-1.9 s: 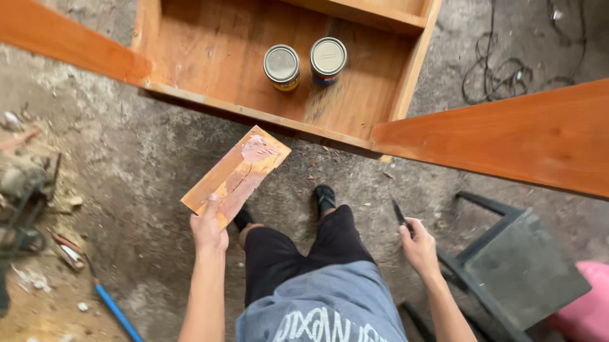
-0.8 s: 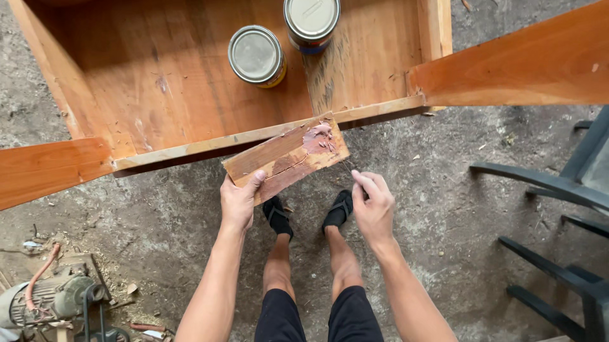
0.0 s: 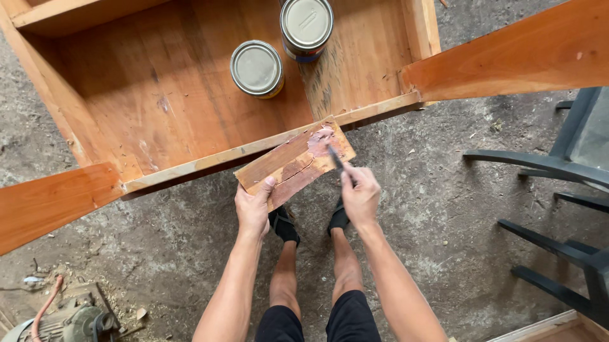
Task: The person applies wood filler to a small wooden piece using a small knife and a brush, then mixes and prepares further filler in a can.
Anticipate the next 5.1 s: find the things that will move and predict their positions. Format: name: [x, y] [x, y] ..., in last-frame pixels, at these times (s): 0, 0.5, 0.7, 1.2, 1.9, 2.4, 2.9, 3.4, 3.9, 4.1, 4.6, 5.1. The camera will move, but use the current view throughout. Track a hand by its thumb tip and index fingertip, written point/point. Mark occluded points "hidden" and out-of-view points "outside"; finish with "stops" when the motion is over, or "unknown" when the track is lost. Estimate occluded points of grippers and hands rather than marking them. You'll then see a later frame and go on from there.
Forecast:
small black-handled knife: [340, 163] [340, 150] [345, 146] [338, 167] [337, 156] [338, 162] [371, 142] [349, 138] [340, 156] [315, 163] [344, 175] [351, 173]
right hand: [345, 175]/[345, 167] [344, 156]/[344, 149] [351, 151]/[349, 143] [347, 176]/[347, 168] [342, 164]/[340, 156] [352, 175]/[341, 162] [380, 162]/[378, 146] [356, 151]/[354, 138] [346, 164]/[342, 152] [324, 176]/[319, 162] [352, 190]/[351, 177] [356, 183]/[357, 173]

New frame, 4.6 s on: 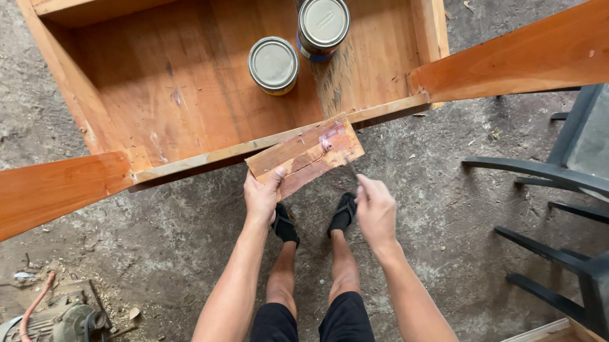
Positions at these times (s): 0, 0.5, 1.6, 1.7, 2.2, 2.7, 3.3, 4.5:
small flat wooden board: [304, 157] [305, 157] [215, 160] [233, 143] [262, 99] [291, 75] [270, 61] [270, 61]
small black-handled knife: [354, 173] [360, 172] [225, 18] [191, 5] outside outside outside [333, 86]
yellow-labelled can: [273, 66] [273, 66] [251, 39] [225, 32] [199, 41] stops
blue-labelled can of filler: [323, 28] [323, 28] [323, 28] [323, 28] [328, 30] outside [245, 26] [245, 26]
round metal can lid: [324, 20] [324, 20] [324, 20] [324, 20] [328, 4] outside outside [140, 78]
left hand: [280, 171]/[268, 158] [280, 169]/[266, 158] [186, 179]/[181, 172] [202, 162]/[198, 159] [237, 111]/[233, 110] [262, 98]/[242, 102] outside [154, 78]/[115, 37]
right hand: [362, 188]/[360, 176] [365, 182]/[366, 172] [236, 56]/outside [215, 38]/outside [319, 33]/outside outside outside [325, 96]/[331, 91]

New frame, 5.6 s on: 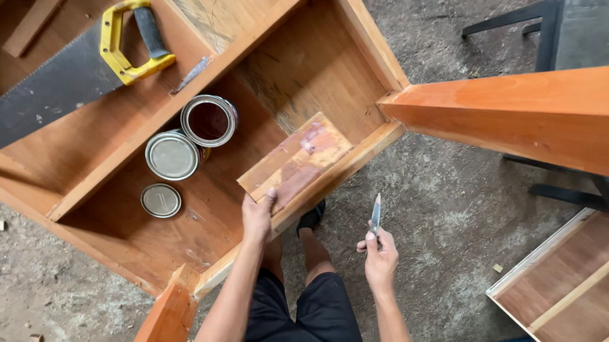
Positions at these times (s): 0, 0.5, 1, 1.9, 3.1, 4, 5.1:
small flat wooden board: [296, 161] [330, 189] [327, 186] [328, 188] [322, 182] [321, 184] [308, 178]
small black-handled knife: [376, 219] [386, 208] [378, 203] [387, 211] [386, 218] [384, 206] [411, 211]
left hand: [271, 189]/[266, 184] [306, 205]/[304, 204] [304, 205]/[306, 208] [304, 207]/[304, 206] [305, 207]/[299, 206] [308, 213]/[298, 213] [284, 210]/[279, 208]
right hand: [369, 235]/[370, 225] [389, 218]/[391, 208] [378, 216]/[377, 206] [387, 213]/[386, 214] [388, 222]/[388, 218] [392, 215]/[390, 211] [409, 224]/[409, 213]

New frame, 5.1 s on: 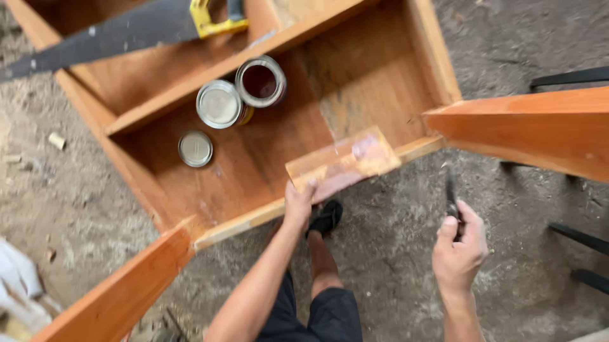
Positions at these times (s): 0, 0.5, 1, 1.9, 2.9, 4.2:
small flat wooden board: [343, 163] [302, 134] [289, 150] stops
small black-handled knife: [452, 201] [400, 231] [369, 201] [383, 198] outside hidden
blue-labelled can of filler: [262, 83] [262, 83] [262, 83] [240, 78] [237, 236] [181, 248]
left hand: [313, 181]/[307, 179] [271, 159]/[252, 160] [253, 111]/[252, 109] [263, 81]/[208, 65] [262, 301]/outside outside
right hand: [446, 216]/[449, 203] [386, 239]/[392, 241] [354, 212]/[357, 208] [370, 214]/[374, 207] outside outside

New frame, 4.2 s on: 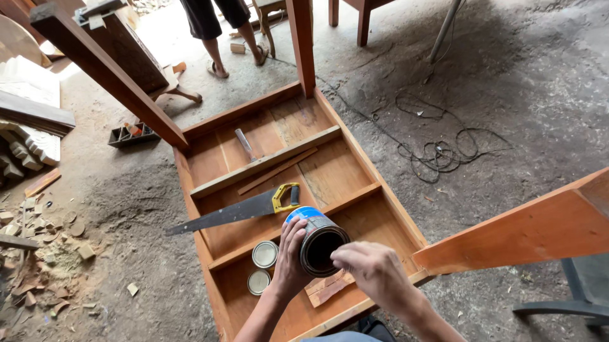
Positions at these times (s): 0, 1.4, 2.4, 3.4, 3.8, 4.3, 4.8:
small black-handled knife: hidden hidden [352, 257] [355, 250] [351, 240] [372, 235] [395, 232]
blue-labelled can of filler: [317, 242] [322, 238] [323, 239] [320, 231] [312, 222] [338, 223] [363, 226]
left hand: [330, 261]/[301, 231] [326, 252]/[310, 232] [328, 249]/[313, 228] [326, 241]/[309, 224] [326, 235]/[300, 217] [346, 226]/[319, 208] [378, 241]/[338, 214]
right hand: [339, 265]/[335, 256] [341, 263]/[341, 256] [350, 254]/[351, 250] [347, 245]/[344, 242] [366, 240]/[356, 237] [386, 248]/[382, 232] [410, 241]/[406, 238]

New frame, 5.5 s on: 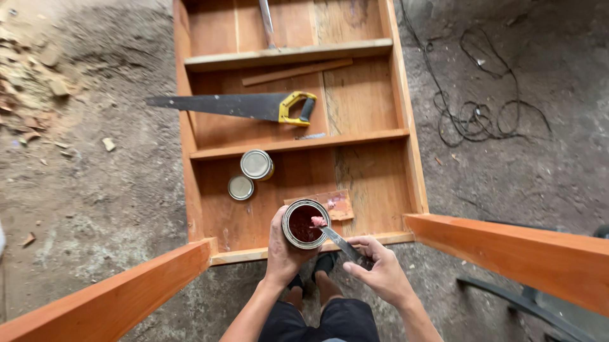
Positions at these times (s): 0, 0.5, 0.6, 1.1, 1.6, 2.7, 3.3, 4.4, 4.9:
small black-handled knife: [342, 243] [340, 241] [349, 233] [353, 203] [354, 198] [364, 196] [331, 217] [347, 220] [353, 219]
blue-labelled can of filler: [305, 225] [313, 219] [311, 217] [304, 210] [305, 210] [303, 211] [310, 215] [312, 207] [314, 206]
left hand: [321, 246]/[288, 207] [324, 239]/[298, 204] [323, 234]/[297, 202] [317, 225]/[289, 198] [316, 223]/[288, 198] [314, 224]/[286, 197] [316, 230]/[303, 202] [321, 221]/[303, 193] [325, 220]/[305, 191]
right hand: [349, 262]/[348, 242] [351, 250]/[350, 243] [358, 243]/[355, 238] [361, 207]/[357, 204] [368, 206]/[359, 201] [375, 204]/[367, 197] [341, 225]/[338, 218] [361, 219]/[359, 217] [364, 225]/[361, 217]

